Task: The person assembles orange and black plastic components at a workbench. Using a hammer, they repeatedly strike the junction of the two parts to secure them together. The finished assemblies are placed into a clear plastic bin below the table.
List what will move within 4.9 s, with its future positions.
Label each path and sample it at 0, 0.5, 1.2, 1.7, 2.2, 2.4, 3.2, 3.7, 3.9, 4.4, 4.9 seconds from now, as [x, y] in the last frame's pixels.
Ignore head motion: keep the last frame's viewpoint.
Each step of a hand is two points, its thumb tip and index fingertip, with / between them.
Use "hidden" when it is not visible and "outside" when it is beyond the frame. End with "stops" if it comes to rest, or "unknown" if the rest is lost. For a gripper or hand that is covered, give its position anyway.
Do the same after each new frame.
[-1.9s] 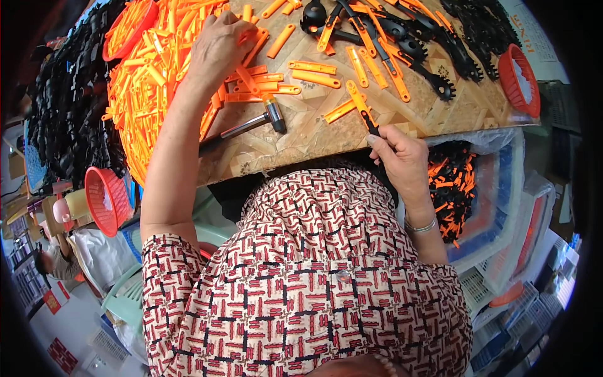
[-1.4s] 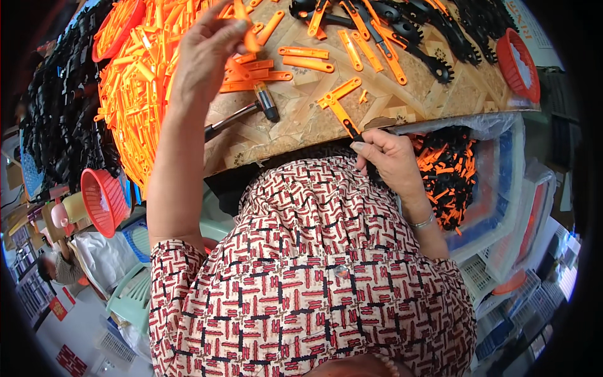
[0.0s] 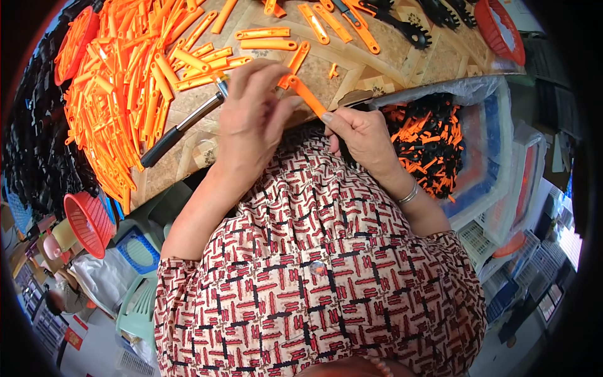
small mallet with black and yellow head: [187, 123] [195, 115] [242, 122] [256, 109] [258, 114] [264, 110] [264, 108] [199, 94] [227, 56] [272, 41] [273, 60]
black pasta server with orange backing: [327, 119] [330, 109] [329, 112] [328, 110] [338, 108] [350, 110] hidden hidden hidden hidden hidden
orange handle cover: [308, 97] [309, 84] [313, 86] [313, 85] [317, 81] [331, 81] hidden hidden hidden hidden hidden
black pasta server with orange backing: [343, 9] [343, 9] [343, 9] [343, 9] [343, 9] [343, 9] [343, 9] outside outside [382, 77] [338, 109]
orange handle cover: [269, 44] [269, 44] [269, 44] [269, 44] [269, 44] [269, 44] [269, 44] [269, 44] [269, 44] [273, 39] [311, 84]
left hand: [293, 98]/[287, 70] [185, 125]/[179, 112] [242, 134]/[243, 122] [251, 116]/[249, 110] [252, 115]/[265, 119] [258, 113]/[270, 116] [257, 115]/[265, 113] [222, 91]/[219, 87] [241, 59]/[239, 51] [282, 47]/[277, 30] [301, 55]/[296, 50]
right hand: [325, 117]/[329, 136] [324, 104]/[329, 126] [323, 104]/[321, 123] [323, 101]/[321, 122] [341, 103]/[326, 117] [355, 105]/[341, 120] [337, 16]/[343, 8] [328, 8]/[310, 3] outside [373, 76]/[361, 67] [332, 115]/[337, 97]

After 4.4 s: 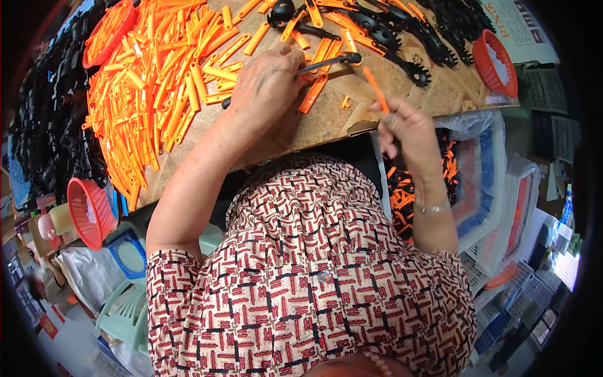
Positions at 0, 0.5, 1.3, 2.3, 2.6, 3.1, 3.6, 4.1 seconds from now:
small mallet with black and yellow head: [297, 73] [295, 89] [310, 101] [290, 138] [272, 108] [264, 107] [312, 83] [288, 92]
black pasta server with orange backing: [388, 115] [349, 142] [352, 148] [351, 151] [351, 147] hidden hidden hidden
orange handle cover: [300, 72] [329, 116] [337, 121] [335, 127] [333, 119] hidden hidden hidden
black pasta server with orange backing: [391, 57] [391, 57] [391, 57] [391, 57] [391, 57] [397, 58] [393, 85] [338, 138]
orange handle cover: [314, 93] [314, 93] [314, 93] [314, 93] [314, 93] [314, 93] [308, 90] [327, 109]
left hand: [302, 79]/[300, 62] [320, 89]/[316, 84] [326, 103]/[320, 90] [286, 142]/[313, 113] [277, 123]/[291, 87] [275, 112]/[269, 85] [319, 90]/[310, 79] [319, 92]/[310, 89]
right hand: [379, 114]/[370, 105] [339, 146]/[345, 130] [343, 132]/[344, 130] [340, 137]/[349, 132] [343, 137]/[349, 131] [410, 72]/[417, 66] [389, 96]/[395, 96] [335, 141]/[335, 151]

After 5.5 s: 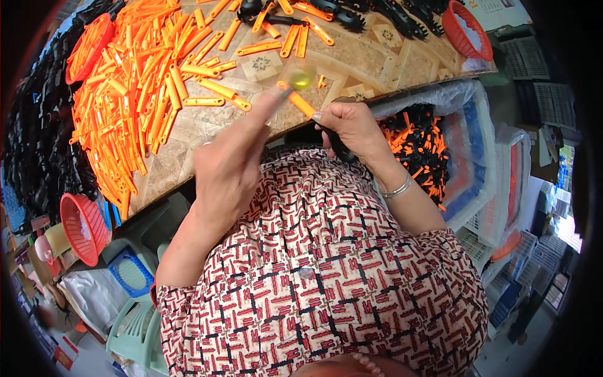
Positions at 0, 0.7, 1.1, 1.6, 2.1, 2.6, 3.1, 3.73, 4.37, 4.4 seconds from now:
small mallet with black and yellow head: [259, 123] [216, 97] [249, 107] [188, 108] [189, 109] [167, 92] [179, 7] outside [190, 8] [193, 6]
black pasta server with orange backing: [320, 122] [418, 123] hidden hidden hidden hidden hidden hidden hidden hidden
orange handle cover: [298, 101] [396, 115] hidden hidden hidden hidden hidden hidden hidden hidden
black pasta server: hidden hidden hidden [378, 5] [337, 81] [307, 98] [303, 86] stops
left hand: [259, 132]/[274, 93] [217, 104]/[219, 78] [249, 113]/[253, 97] [209, 103]/[208, 92] [202, 106]/[206, 96] [180, 85]/[178, 81] [191, 11]/[185, 14] [213, 7]/[205, 15] [204, 7]/[201, 10] [204, 10]/[199, 11]
right hand: [314, 114]/[319, 129] [417, 120]/[418, 124] outside outside [348, 84]/[336, 81] [309, 105]/[309, 102] [303, 90]/[299, 89] [303, 95]/[299, 88] stops

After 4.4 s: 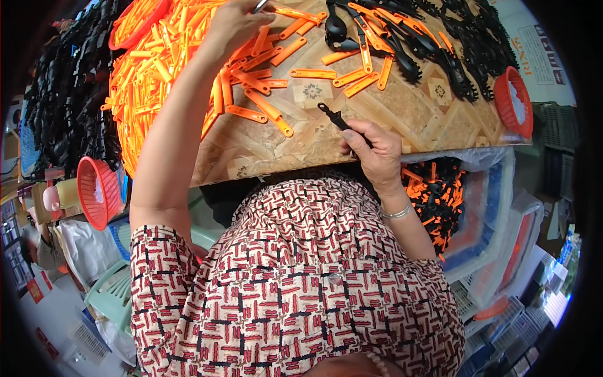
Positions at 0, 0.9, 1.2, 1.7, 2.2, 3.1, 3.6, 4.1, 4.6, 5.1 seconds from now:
small mallet with black and yellow head: [258, 8] [206, 111] [231, 144] [258, 152] [257, 163] [246, 119] [294, 130] [301, 124] [289, 133] [289, 161]
black pasta server: [346, 128] [323, 143] [313, 146] [311, 162] [302, 174] [362, 163] [348, 168] [343, 169] stops
orange handle backing: hidden [236, 98] [265, 145] [285, 155] [279, 166] [336, 144] [332, 143] hidden hidden hidden
orange handle cover: [247, 114] [247, 114] [247, 114] [247, 114] [247, 114] [245, 117] [330, 142] [331, 142] [329, 141] [334, 146]
left hand: [269, 15]/[263, 14] [224, 100]/[235, 99] [259, 147]/[259, 134] [276, 163]/[277, 146] [274, 170]/[273, 158] [255, 121]/[254, 109] [321, 131]/[321, 121] [328, 128]/[322, 119] [299, 137]/[306, 117] [281, 168]/[311, 145]
right hand: [344, 134]/[341, 126] [318, 150]/[315, 145] [312, 152]/[299, 141] [308, 167]/[300, 159] [302, 181]/[304, 172] [357, 171]/[363, 162] [336, 172]/[337, 179] [335, 168]/[332, 178] [340, 160]/[336, 178] [336, 163]/[333, 176]

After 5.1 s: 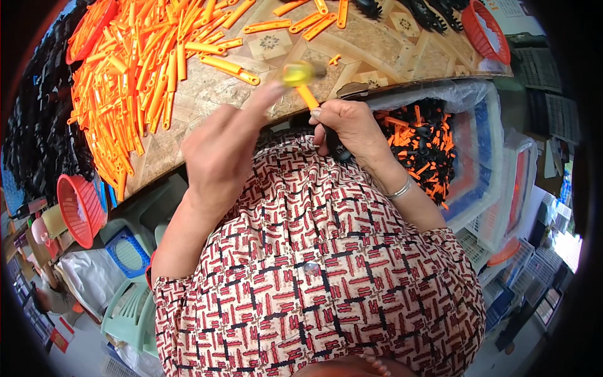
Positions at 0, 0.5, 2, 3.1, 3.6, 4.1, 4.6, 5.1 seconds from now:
small mallet with black and yellow head: [259, 111] [267, 111] [199, 74] [184, 85] [238, 76] [285, 74] [291, 77] [266, 105]
black pasta server with orange backing: hidden hidden outside [339, 19] [335, 103] [331, 108] [330, 114] [327, 113]
orange handle cover: [220, 64] [220, 64] [220, 64] [210, 70] [274, 70] [311, 90] [315, 93] [312, 89]
left hand: [252, 124]/[278, 87] [260, 124]/[280, 95] [210, 76]/[209, 64] [208, 83]/[196, 78] [254, 86]/[255, 75] [293, 86]/[292, 78] [304, 81]/[304, 67] [259, 120]/[265, 99]
right hand: [312, 110]/[312, 126] [312, 112]/[310, 126] outside [340, 22]/[333, 15] [339, 104]/[337, 112] [333, 106]/[332, 118] [324, 107]/[326, 126] [322, 105]/[319, 119]

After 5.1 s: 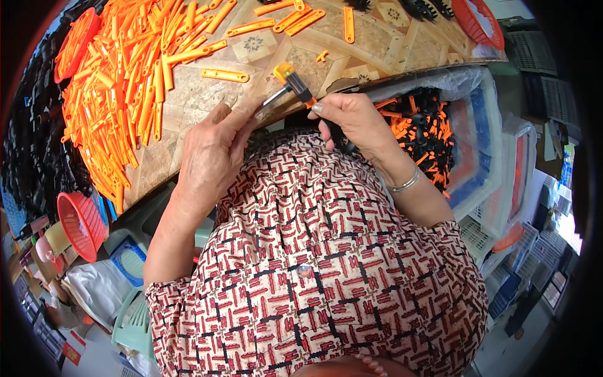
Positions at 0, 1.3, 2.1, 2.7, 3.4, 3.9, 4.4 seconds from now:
small mallet with black and yellow head: [253, 111] [173, 95] [219, 72] [266, 69] [246, 92] [221, 119] [207, 97]
black pasta server with orange backing: hidden hidden [355, 15] [318, 112] [320, 113] [319, 112] [353, 112]
orange handle cover: [225, 75] [225, 75] [213, 77] [295, 84] [291, 90] [291, 90] [330, 85]
left hand: [247, 127]/[252, 105] [184, 94]/[183, 82] [233, 74]/[226, 65] [286, 70]/[283, 76] [254, 98]/[258, 77] [230, 131]/[229, 97] [202, 109]/[199, 85]
right hand: [313, 106]/[311, 120] outside [347, 26]/[342, 32] [313, 117]/[315, 128] [315, 106]/[318, 126] [313, 103]/[315, 124] [353, 102]/[352, 123]

